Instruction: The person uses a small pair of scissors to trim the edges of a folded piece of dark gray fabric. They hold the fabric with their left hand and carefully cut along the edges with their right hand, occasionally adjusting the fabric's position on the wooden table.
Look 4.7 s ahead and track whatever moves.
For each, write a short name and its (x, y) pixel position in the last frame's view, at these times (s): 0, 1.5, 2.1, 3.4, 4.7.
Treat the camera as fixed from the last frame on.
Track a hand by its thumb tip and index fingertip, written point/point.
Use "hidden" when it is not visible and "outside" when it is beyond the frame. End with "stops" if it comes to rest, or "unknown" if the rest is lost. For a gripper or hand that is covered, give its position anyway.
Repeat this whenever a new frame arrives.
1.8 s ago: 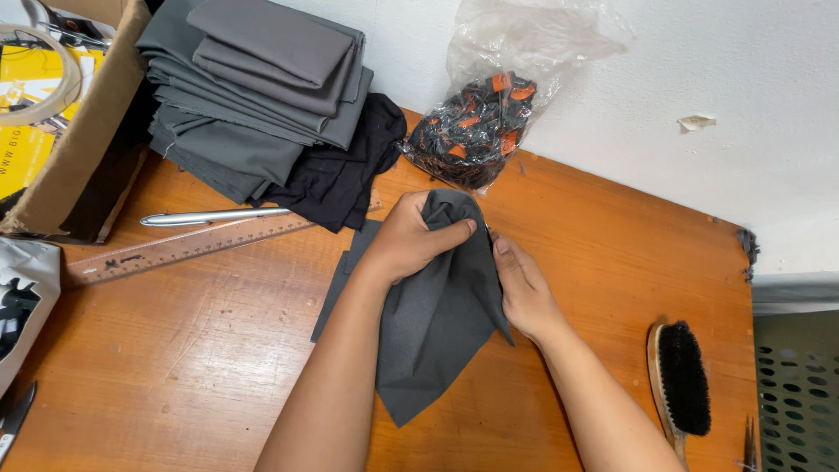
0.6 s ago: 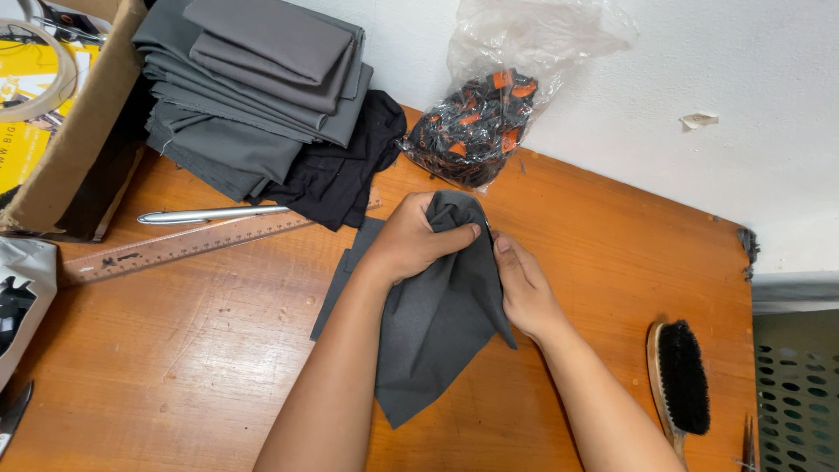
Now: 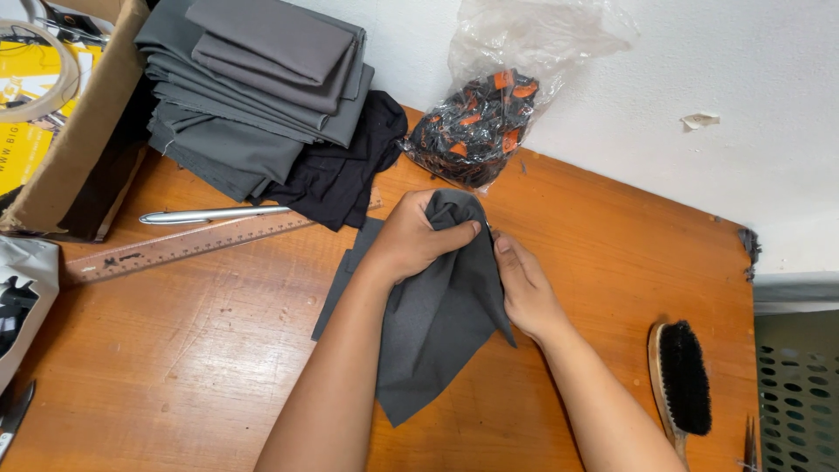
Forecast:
small black thread snips: (497, 243) (497, 242) (497, 243) (521, 237) (517, 253)
right hand: (507, 229)/(474, 263) (509, 232)/(478, 263) (508, 230)/(478, 261) (536, 222)/(494, 228) (532, 227)/(493, 242)

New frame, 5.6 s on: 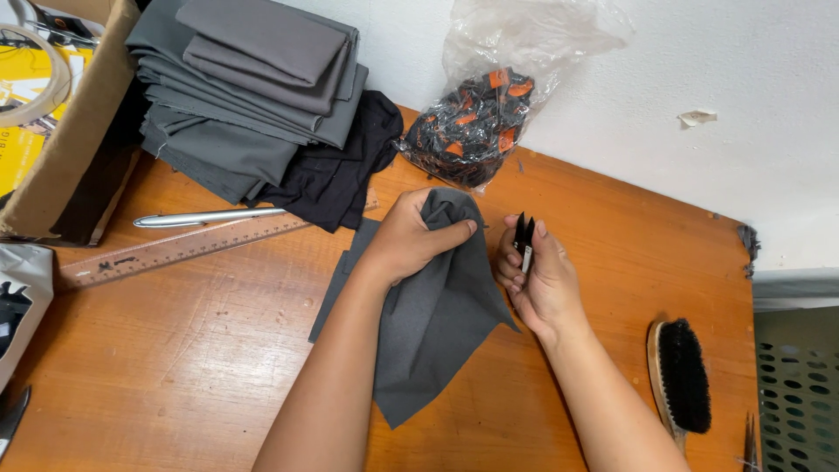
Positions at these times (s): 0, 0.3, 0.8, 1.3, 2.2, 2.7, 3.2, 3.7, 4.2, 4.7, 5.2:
small black thread snips: (524, 244) (501, 244) (489, 240) hidden hidden hidden hidden hidden hidden hidden hidden
right hand: (539, 221)/(506, 220) (508, 227)/(488, 222) (476, 238)/(482, 225) (484, 238)/(486, 225) stops

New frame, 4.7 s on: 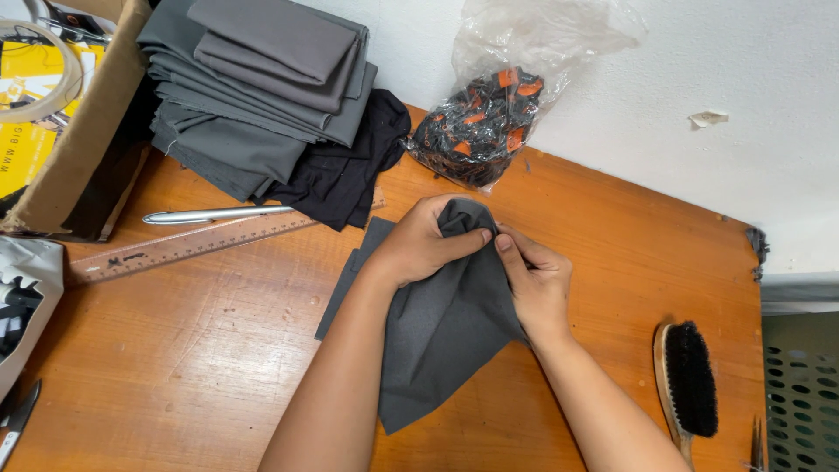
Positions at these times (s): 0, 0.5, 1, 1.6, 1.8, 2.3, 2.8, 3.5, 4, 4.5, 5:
left hand: (492, 231)/(482, 236) (492, 231)/(482, 236) (493, 234)/(483, 239) (493, 235)/(484, 238) (493, 238)/(485, 241) (498, 240)/(494, 239) (499, 241)/(492, 242) (495, 243)/(495, 243) (497, 245)/(493, 246) (498, 253)/(501, 244) (498, 257)/(502, 244)

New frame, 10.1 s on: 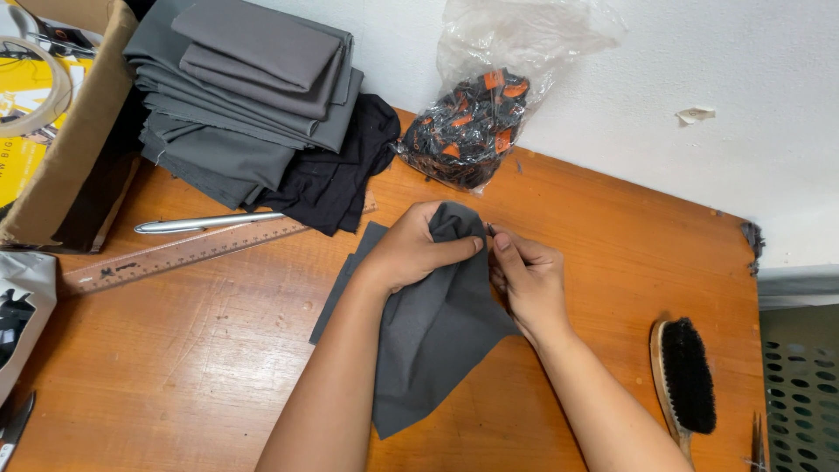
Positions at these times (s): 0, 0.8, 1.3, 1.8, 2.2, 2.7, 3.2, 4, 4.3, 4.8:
small black thread snips: (497, 237) (516, 244) (526, 241) (527, 239) (528, 238) (515, 239) (513, 243) (574, 227) (569, 231) (588, 232)
left hand: (482, 240)/(483, 234) (475, 242)/(472, 238) (478, 250)/(469, 246) (478, 252)/(467, 250) (477, 253)/(466, 250) (478, 242)/(467, 240) (478, 247)/(464, 246) (489, 281)/(472, 276) (484, 245)/(493, 248) (477, 272)/(483, 264)
right hand: (498, 233)/(485, 227) (527, 225)/(487, 221) (493, 231)/(491, 236) (498, 231)/(494, 231) (498, 230)/(496, 230) (497, 231)/(485, 238) (487, 240)/(485, 237) (562, 207)/(555, 208) (571, 208)/(562, 212) (589, 207)/(580, 211)

